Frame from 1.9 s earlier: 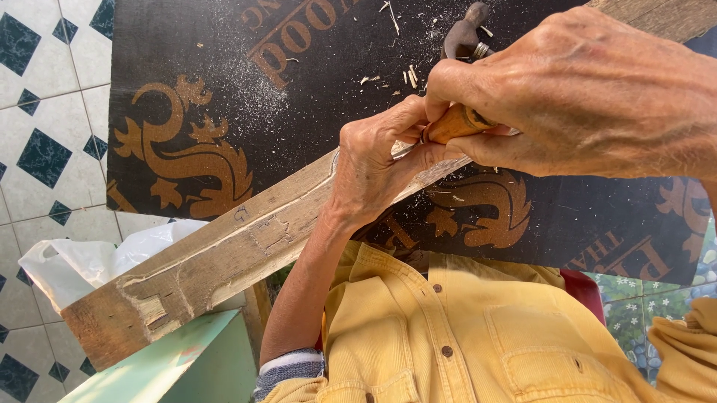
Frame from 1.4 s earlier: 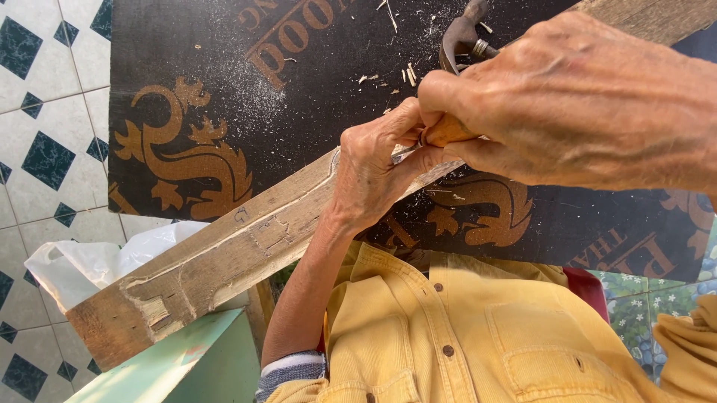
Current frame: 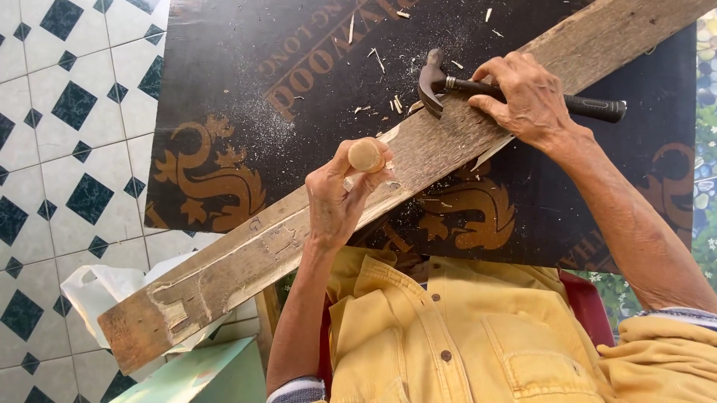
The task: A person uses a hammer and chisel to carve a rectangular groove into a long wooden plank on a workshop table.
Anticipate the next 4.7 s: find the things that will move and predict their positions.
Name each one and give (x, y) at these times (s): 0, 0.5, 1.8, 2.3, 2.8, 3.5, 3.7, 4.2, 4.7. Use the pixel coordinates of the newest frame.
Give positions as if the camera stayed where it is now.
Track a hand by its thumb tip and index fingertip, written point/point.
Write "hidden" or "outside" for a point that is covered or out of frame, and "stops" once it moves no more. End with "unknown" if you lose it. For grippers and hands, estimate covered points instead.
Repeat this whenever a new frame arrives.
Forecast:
wood-handled chisel: (366, 159) (397, 154) (388, 147) (389, 146) (383, 145) (414, 192) (446, 224) (352, 161) (364, 157)
claw hammer with black grip: (506, 94) (504, 98) (529, 129) (571, 110) (635, 118) (531, 87) stops
left hand: (391, 172)/(384, 152) (407, 169)/(399, 143) (404, 159)/(398, 141) (401, 157)/(390, 140) (398, 155)/(388, 134) (416, 191)/(419, 178) (455, 221)/(458, 215) (375, 165)/(365, 148) (384, 167)/(375, 144)
right hand: (473, 100)/(479, 79) (475, 97)/(485, 82) (496, 137)/(470, 108) (542, 111)/(540, 68) (617, 82)/(612, 108) (503, 86)/(514, 70) (506, 90)/(519, 77) stops

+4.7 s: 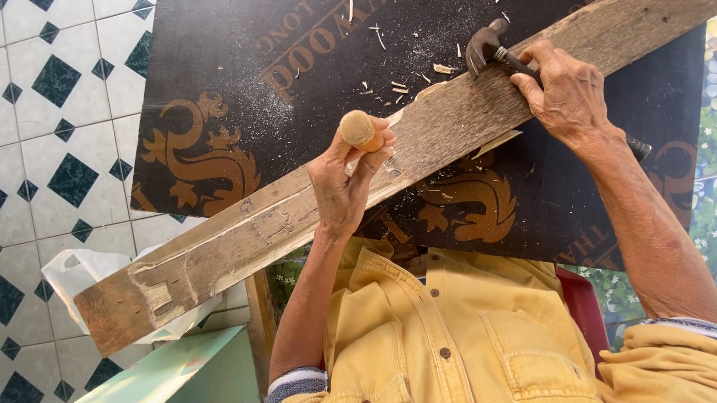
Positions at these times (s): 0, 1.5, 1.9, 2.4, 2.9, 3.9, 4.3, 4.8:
wood-handled chisel: (367, 138) (391, 127) (393, 132) (395, 129) (410, 157) (411, 142) (376, 116) (349, 68)
claw hammer with black grip: (538, 78) (504, 110) (532, 109) (544, 91) (517, 94) (518, 93) (513, 94) (512, 92)
left hand: (388, 149)/(379, 124) (403, 141)/(393, 118) (408, 141)/(400, 120) (412, 142)/(399, 117) (417, 165)/(411, 140) (410, 141)/(414, 125) (387, 114)/(393, 101) (358, 70)/(344, 40)
right hand: (515, 75)/(529, 62) (482, 130)/(470, 125) (498, 117)/(498, 118) (507, 85)/(501, 89) (482, 97)/(507, 72) (475, 113)/(496, 69) (492, 100)/(497, 66) (494, 93)/(499, 71)

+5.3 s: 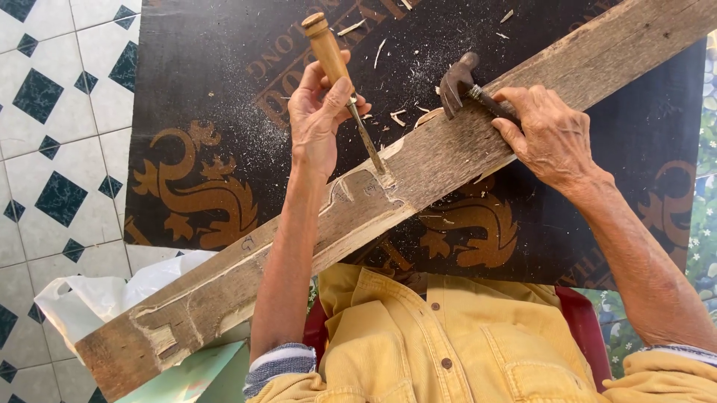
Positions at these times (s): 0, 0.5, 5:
wood-handled chisel: (346, 93) (334, 103) (345, 102)
claw hammer with black grip: (512, 119) (513, 119) (489, 19)
left hand: (349, 83)/(343, 54) (318, 75)/(330, 62) (342, 75)/(345, 74)
right hand: (495, 118)/(502, 97) (495, 116)/(500, 95) (446, 31)/(450, 11)

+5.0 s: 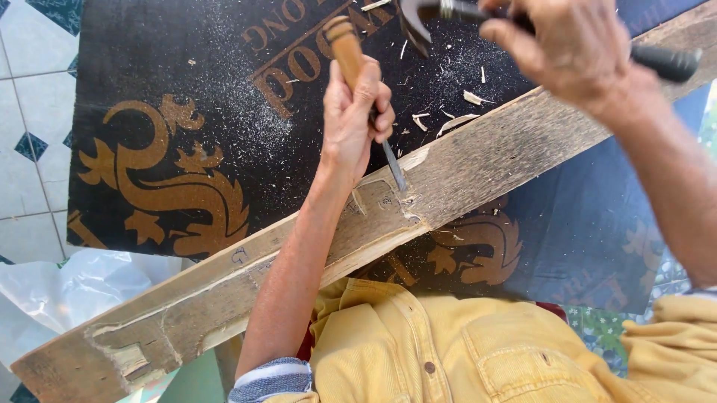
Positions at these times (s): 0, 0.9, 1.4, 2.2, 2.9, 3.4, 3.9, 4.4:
wood-handled chisel: (369, 103) (321, 95) (321, 96) (321, 86) stops
claw hammer with black grip: (536, 27) (509, 96) stops
left hand: (372, 73)/(370, 67) (306, 58)/(307, 57) (305, 56)/(309, 55) (307, 52)/(309, 48) stops
right hand: (488, 33)/(498, 11) (399, 199)/(407, 189) (412, 200)/(408, 179) (424, 189)/(411, 186) (413, 182)/(404, 180) (414, 174)/(414, 194) (403, 177)/(403, 180) (410, 172)/(409, 167)

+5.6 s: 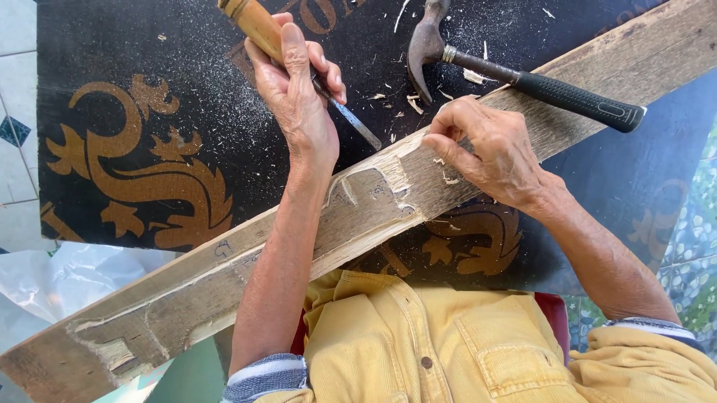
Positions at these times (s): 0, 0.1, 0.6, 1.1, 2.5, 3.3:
right hand: (426, 137)/(437, 135) (426, 136)/(429, 133) (398, 155)/(405, 154) (407, 151)/(408, 149) (430, 131)/(427, 127) (431, 132)/(429, 129)

